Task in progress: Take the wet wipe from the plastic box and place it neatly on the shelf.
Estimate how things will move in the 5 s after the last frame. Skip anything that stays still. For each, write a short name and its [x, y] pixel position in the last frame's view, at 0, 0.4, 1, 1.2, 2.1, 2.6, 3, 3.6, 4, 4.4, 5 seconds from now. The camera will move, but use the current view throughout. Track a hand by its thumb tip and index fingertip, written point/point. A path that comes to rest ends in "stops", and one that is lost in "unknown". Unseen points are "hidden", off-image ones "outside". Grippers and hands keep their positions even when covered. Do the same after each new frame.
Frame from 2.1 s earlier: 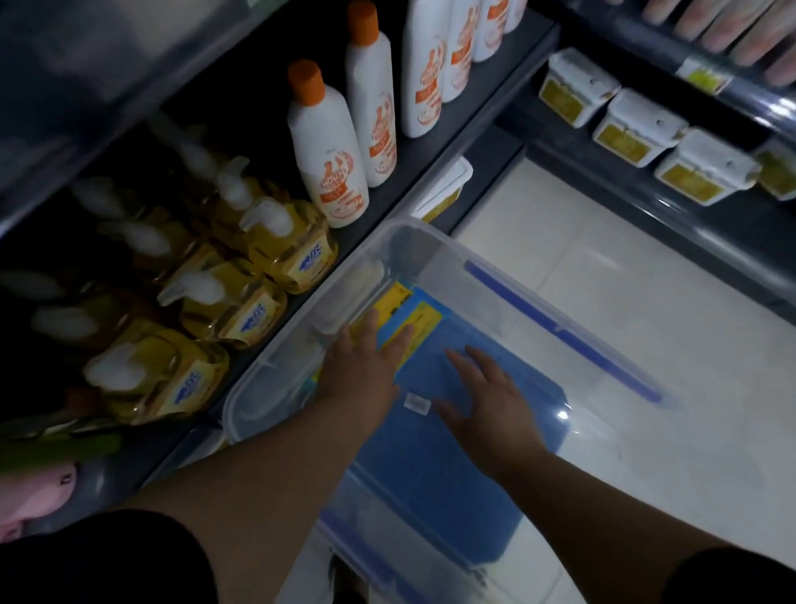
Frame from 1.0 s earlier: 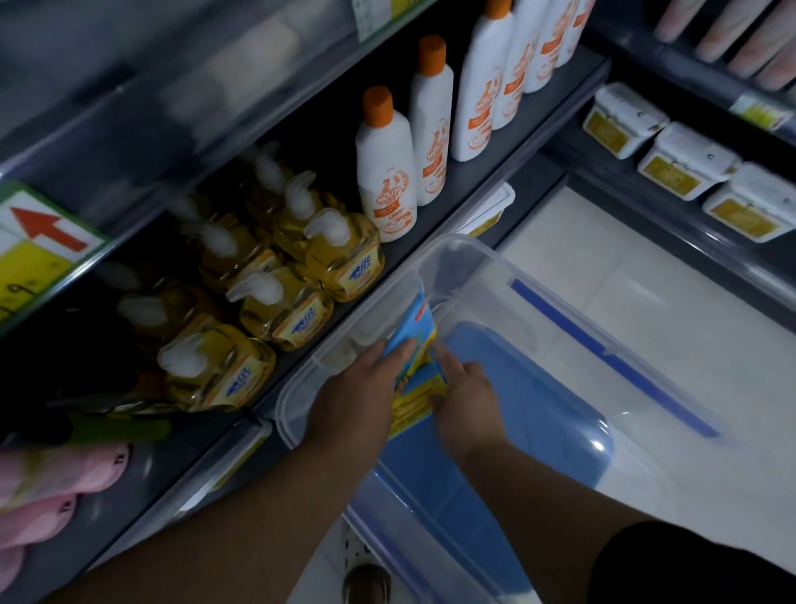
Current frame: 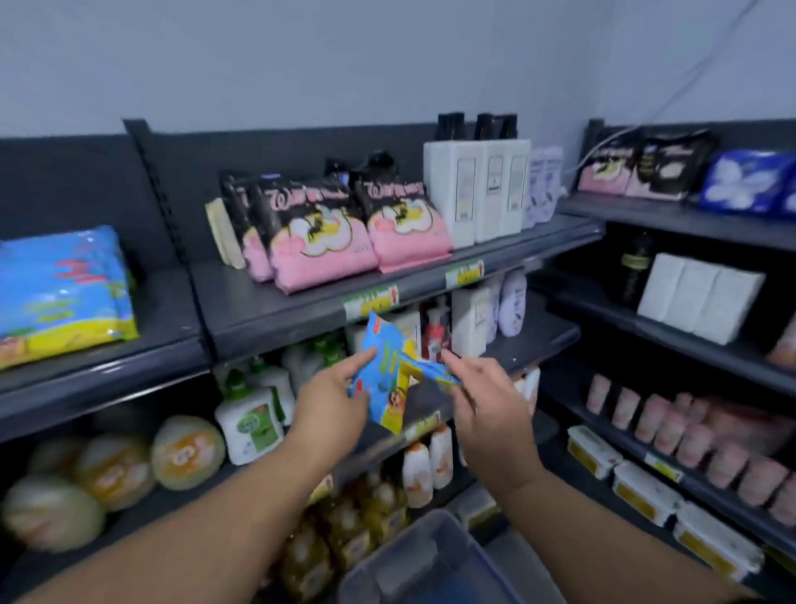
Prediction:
blue and yellow wet wipe pack: [383, 371] [181, 280] outside outside outside outside outside hidden hidden hidden hidden
blue and yellow wet wipe pack: [429, 370] [288, 302] [5, 304] [25, 280] [24, 259] [29, 260] [39, 301] [64, 334] [73, 331] [70, 339] [54, 347]
left hand: [363, 391]/[382, 346] [171, 311]/[167, 246] outside outside outside outside outside [2, 350]/outside [13, 346]/outside [11, 343]/outside [17, 338]/outside
right hand: [459, 381]/[446, 353] [301, 333]/[270, 321] outside [33, 262]/outside [17, 236]/outside [25, 231]/[42, 228] [37, 273]/[1, 229] [54, 356]/[35, 270] [50, 340]/[50, 270] [46, 347]/[68, 252] [14, 343]/[53, 258]

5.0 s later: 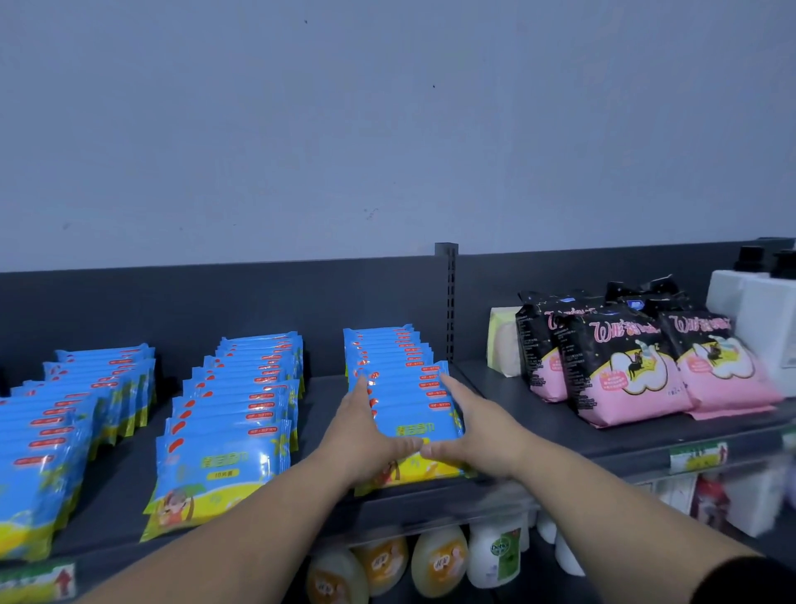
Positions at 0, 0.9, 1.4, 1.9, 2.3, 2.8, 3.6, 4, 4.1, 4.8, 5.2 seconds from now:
left hand: [428, 447]/[391, 387] [393, 363]/[378, 357] [391, 369]/[386, 364] [382, 361]/[384, 362] [373, 349]/[372, 346] [392, 353]/[374, 348] [394, 346]/[366, 326] [397, 343]/[377, 320] [398, 344]/[377, 326] [390, 360]/[374, 343] [413, 359]/[400, 343]
right hand: [423, 450]/[435, 372] [432, 362]/[422, 364] [427, 358]/[413, 367] [417, 350]/[409, 355] [417, 344]/[408, 347] [410, 347]/[402, 340] [406, 338]/[401, 328] [396, 342]/[397, 322] [395, 343]/[397, 325] [409, 352]/[400, 339] [432, 349]/[416, 338]

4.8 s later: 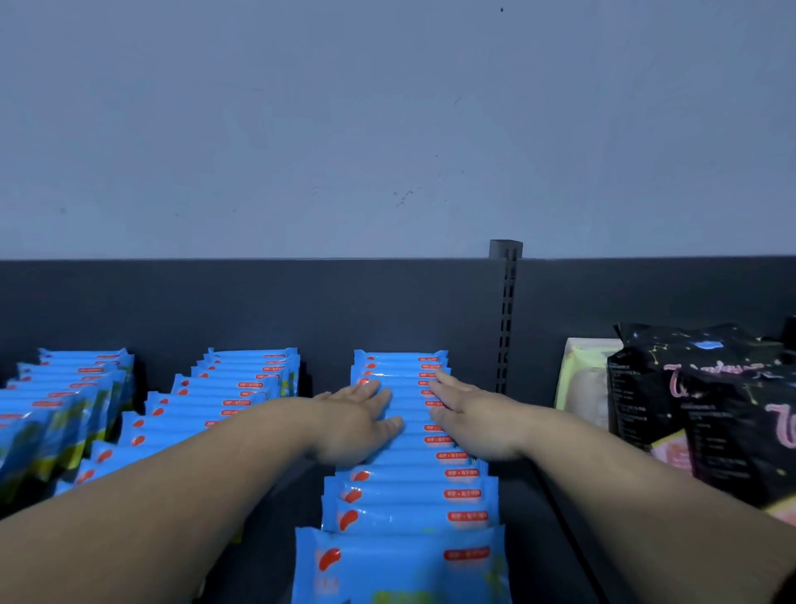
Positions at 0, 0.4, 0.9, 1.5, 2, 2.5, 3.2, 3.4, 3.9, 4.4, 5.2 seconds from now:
left hand: [400, 412]/[387, 379] [408, 448]/[404, 400] outside/[389, 438] outside/[305, 446] [392, 602]/[308, 444] [94, 560]/[49, 426] [50, 582]/[118, 442] [99, 501]/[124, 403] [135, 479]/[142, 434] [169, 418]/[172, 406] [178, 401]/[187, 399]
right hand: [429, 402]/[425, 376] [449, 426]/[431, 394] outside/[457, 438] outside/[479, 462] [467, 586]/[474, 447] [139, 553]/[213, 407] [127, 506]/[126, 485] [159, 463]/[229, 413] [166, 455]/[161, 438] [195, 406]/[200, 412] [220, 388]/[232, 393]

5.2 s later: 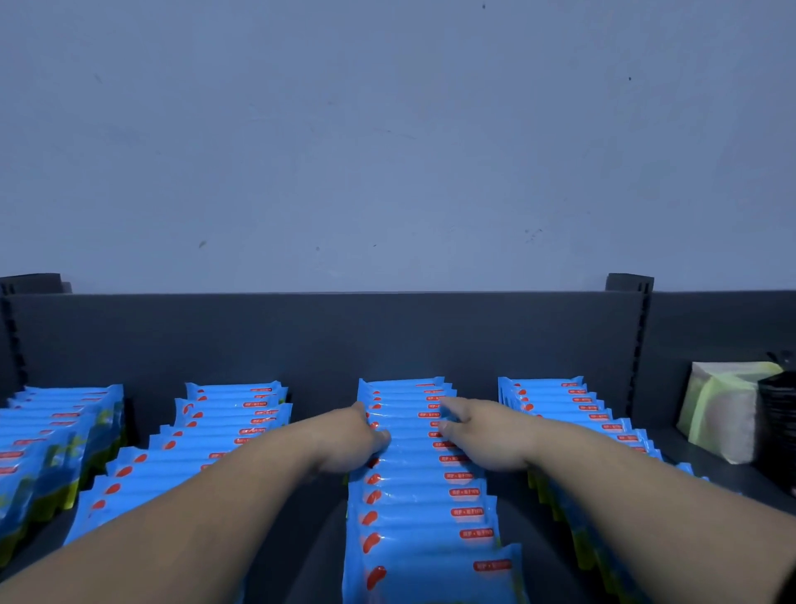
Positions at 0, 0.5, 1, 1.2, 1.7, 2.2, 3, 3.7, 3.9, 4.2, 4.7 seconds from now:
left hand: [389, 434]/[383, 430] [400, 432]/[389, 433] [388, 404]/[372, 393] [392, 412]/[376, 413] [405, 402]/[389, 367] [407, 408]/[391, 380] [420, 467]/[407, 427] [403, 478]/[388, 429] [414, 506]/[394, 447] [434, 525]/[406, 464] [436, 511]/[400, 456]
right hand: [434, 419]/[428, 423] [438, 420]/[428, 424] [448, 403]/[440, 399] [441, 407]/[439, 414] [434, 396]/[424, 372] [430, 402]/[425, 375] [444, 443]/[438, 434] [451, 394]/[440, 375] [486, 421]/[468, 400] [524, 489]/[504, 462] [505, 461]/[481, 454]

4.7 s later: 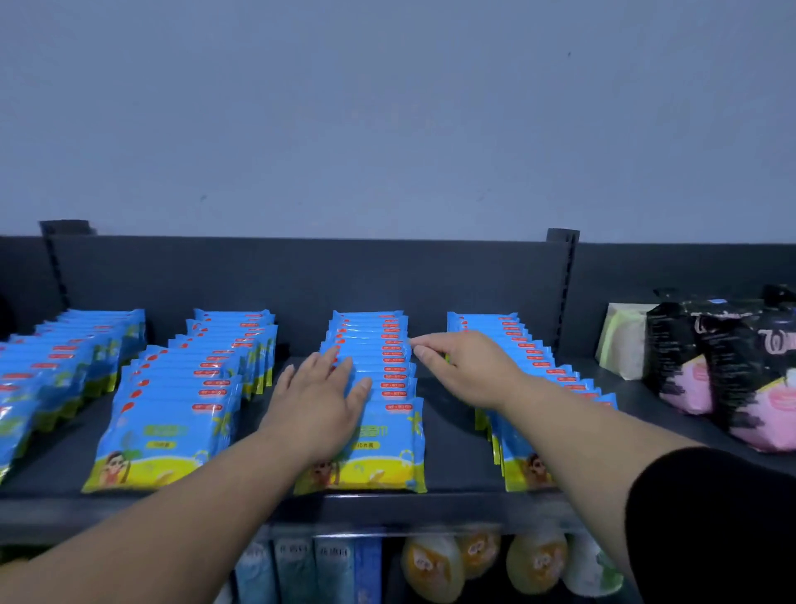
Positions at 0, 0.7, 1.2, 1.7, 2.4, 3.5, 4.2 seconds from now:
left hand: [365, 376]/[348, 349] [332, 396]/[309, 355] [342, 408]/[340, 389] [345, 419]/[334, 368] [367, 366]/[337, 333] [433, 412]/[415, 345] [146, 381]/[142, 343]
right hand: [417, 347]/[406, 348] [399, 357]/[389, 346] [381, 404]/[386, 373] [389, 400]/[391, 370] [401, 368]/[415, 335] [459, 393]/[452, 348] [193, 376]/[200, 354]

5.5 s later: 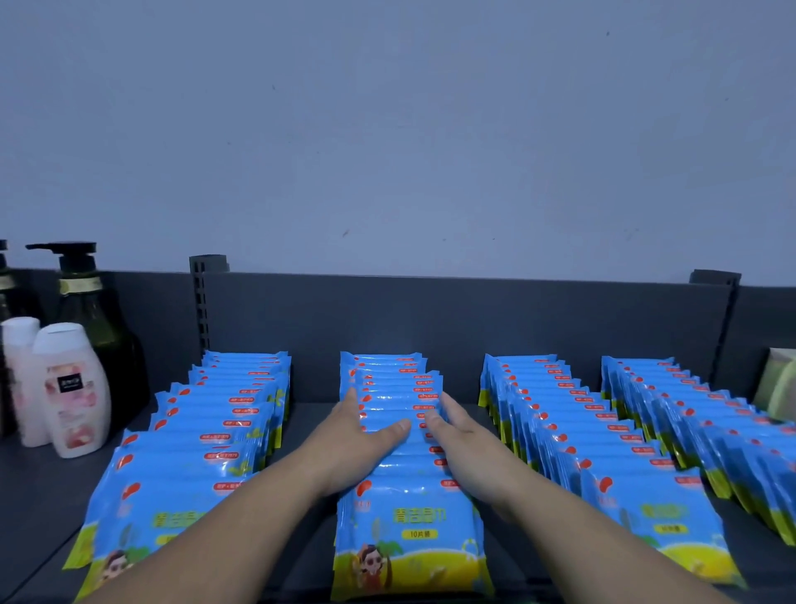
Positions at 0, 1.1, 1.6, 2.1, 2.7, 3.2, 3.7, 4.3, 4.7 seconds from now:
left hand: [411, 425]/[389, 404] [396, 384]/[381, 372] [401, 381]/[356, 347] [399, 383]/[374, 354] [396, 382]/[373, 357] [389, 410]/[381, 383] [403, 470]/[379, 426] [400, 479]/[358, 436] [392, 477]/[326, 413]
right hand: [426, 409]/[412, 404] [406, 392]/[411, 389] [404, 375]/[410, 369] [403, 378]/[403, 353] [405, 380]/[406, 356] [412, 406]/[412, 382] [434, 459]/[419, 435] [439, 465]/[426, 427] [432, 444]/[422, 410]

